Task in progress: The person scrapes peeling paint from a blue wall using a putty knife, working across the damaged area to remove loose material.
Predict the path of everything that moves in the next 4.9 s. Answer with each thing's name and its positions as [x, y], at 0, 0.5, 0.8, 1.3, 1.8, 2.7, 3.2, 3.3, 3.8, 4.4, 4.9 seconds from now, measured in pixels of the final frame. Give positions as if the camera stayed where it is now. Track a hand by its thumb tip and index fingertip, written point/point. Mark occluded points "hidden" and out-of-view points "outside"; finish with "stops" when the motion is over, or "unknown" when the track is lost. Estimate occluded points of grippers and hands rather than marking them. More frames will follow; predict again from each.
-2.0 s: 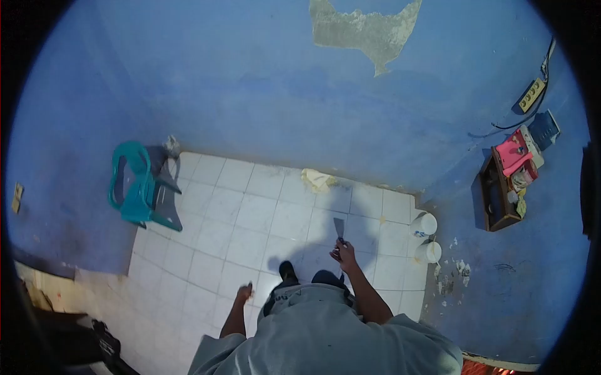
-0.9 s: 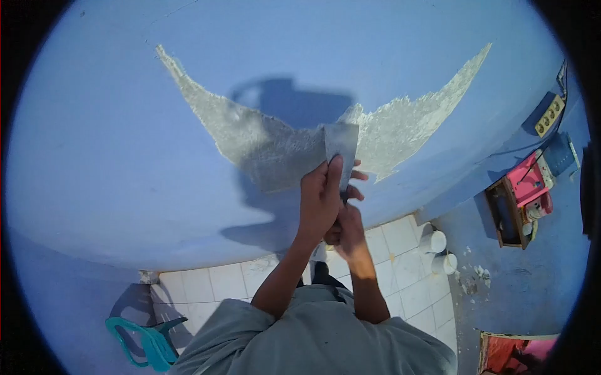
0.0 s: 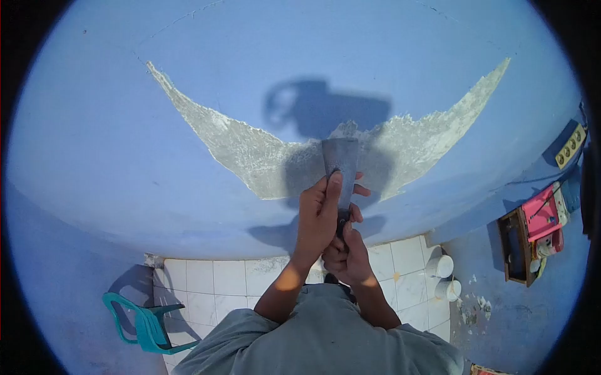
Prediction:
metal putty knife with black handle: [341, 183] [347, 185] [345, 180] [347, 181] [352, 180] [351, 179] [345, 181] [346, 182] [342, 164] [350, 179] [413, 177]
left hand: [339, 178]/[358, 180] [341, 173]/[363, 180] [339, 172]/[361, 179] [340, 172]/[362, 181] [344, 172]/[366, 183] [343, 166]/[366, 178] [338, 174]/[359, 177] [339, 173]/[361, 179] [338, 161]/[360, 171] [351, 173]/[367, 176] [416, 170]/[425, 177]
right hand: [356, 224]/[339, 248] [356, 224]/[347, 247] [354, 224]/[347, 246] [356, 224]/[346, 246] [357, 221]/[349, 244] [356, 218]/[349, 236] [351, 224]/[343, 211] [349, 224]/[343, 211] [348, 211]/[340, 193] [360, 211]/[354, 230] [406, 213]/[388, 201]

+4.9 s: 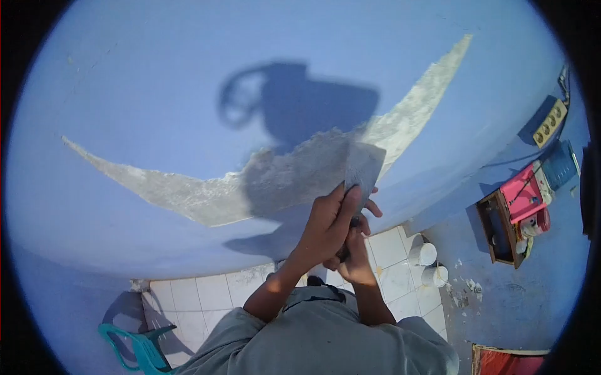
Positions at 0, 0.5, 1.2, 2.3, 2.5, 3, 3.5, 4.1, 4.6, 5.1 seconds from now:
metal putty knife with black handle: [358, 192] [408, 164] [411, 159] [429, 171] [419, 178] [415, 179] [412, 157] [408, 163] [414, 161] [417, 150]
left hand: [355, 188]/[370, 192] [412, 156]/[427, 173] [418, 150]/[430, 161] [433, 166]/[438, 169] [425, 173]/[436, 181] [421, 173]/[430, 184] [413, 149]/[432, 165] [409, 155]/[427, 168] [416, 153]/[431, 158] [418, 140]/[435, 145]
right hand: [354, 231]/[336, 218] [409, 208]/[395, 202] [414, 201]/[401, 191] [425, 206]/[406, 207] [425, 206]/[405, 223] [415, 206]/[399, 212] [421, 191]/[406, 212] [421, 192]/[405, 210] [428, 197]/[409, 207] [429, 190]/[408, 207]

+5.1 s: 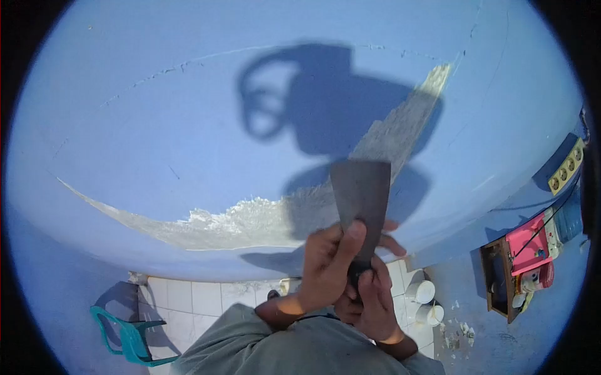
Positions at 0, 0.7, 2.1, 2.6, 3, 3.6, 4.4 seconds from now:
metal putty knife with black handle: [362, 227] [365, 234] [363, 245] [361, 247] [360, 248] [369, 251] [362, 241]
left hand: [351, 222]/[387, 223] [355, 229]/[385, 226] outside/[278, 362] [220, 363]/[238, 313] [249, 371]/[268, 331] outside/[362, 354] [357, 241]/[385, 246]
right hand: [367, 273]/[344, 283] [368, 279]/[350, 289] [367, 282]/[349, 296] [365, 284]/[348, 292] [365, 284]/[350, 294] [354, 281]/[353, 275] [383, 273]/[361, 298]

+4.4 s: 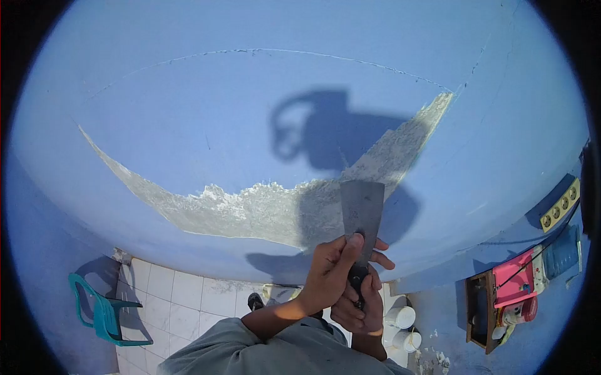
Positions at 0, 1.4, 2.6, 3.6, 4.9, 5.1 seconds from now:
metal putty knife with black handle: [360, 239] [337, 240] [340, 234] [341, 243] [326, 244] [325, 225]
left hand: [356, 235]/[380, 246] [332, 233]/[355, 253] [338, 228]/[359, 242] [336, 235]/[355, 254] [321, 235]/[342, 250] [318, 212]/[342, 231]
right hand: [375, 273]/[351, 295] [345, 277]/[316, 302] [349, 268]/[322, 293] [346, 275]/[323, 298] [337, 277]/[313, 299] [337, 261]/[309, 287]

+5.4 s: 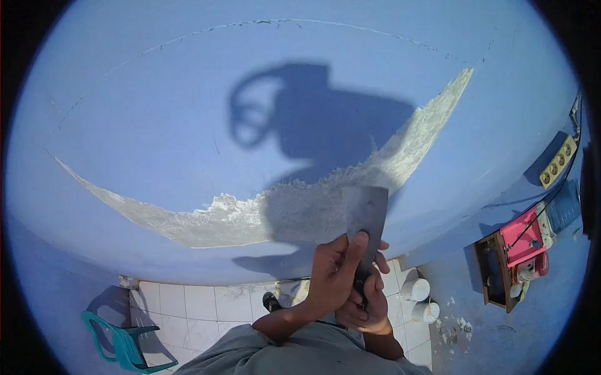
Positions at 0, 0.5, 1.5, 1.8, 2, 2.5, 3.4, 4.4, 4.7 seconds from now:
metal putty knife with black handle: [362, 242] [363, 246] [349, 249] [350, 231] [351, 242] [346, 222] [345, 235] [338, 239] [337, 238]
left hand: [359, 232]/[381, 242] [358, 238]/[377, 239] [348, 246]/[369, 249] [350, 233]/[373, 240] [353, 242]/[375, 251] [344, 224]/[370, 233] [345, 230]/[365, 243] [343, 244]/[361, 242] [341, 242]/[359, 250]
right hand: [377, 272]/[356, 298] [379, 281]/[352, 303] [361, 281]/[337, 276] [363, 268]/[343, 282] [362, 281]/[347, 299] [357, 266]/[343, 287] [354, 279]/[344, 293] [355, 271]/[334, 293] [348, 279]/[333, 298]

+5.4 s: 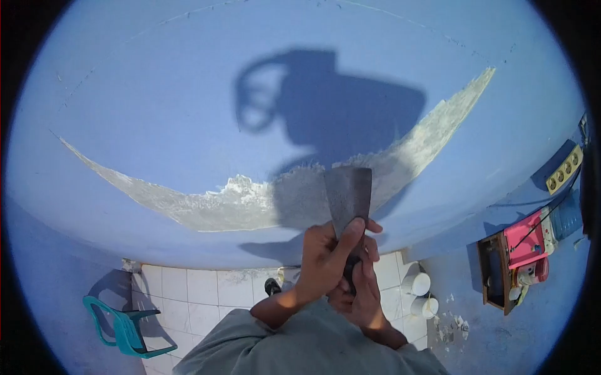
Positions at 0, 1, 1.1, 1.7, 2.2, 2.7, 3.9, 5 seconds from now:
metal putty knife with black handle: [350, 225] [352, 242] [353, 240] [349, 225] [339, 212] [352, 225] [231, 284] [180, 234]
left hand: [356, 221]/[373, 232] [360, 238]/[377, 248] [359, 232]/[373, 242] [355, 223]/[369, 236] [346, 206]/[365, 222] [357, 217]/[377, 234] [240, 285]/[245, 251] [164, 231]/[179, 245]
right hand: [361, 260]/[344, 280] [358, 275]/[347, 295] [360, 269]/[348, 288] [356, 264]/[344, 283] [344, 255]/[334, 276] [360, 269]/[350, 249] [256, 295]/[268, 291] [188, 269]/[192, 277]

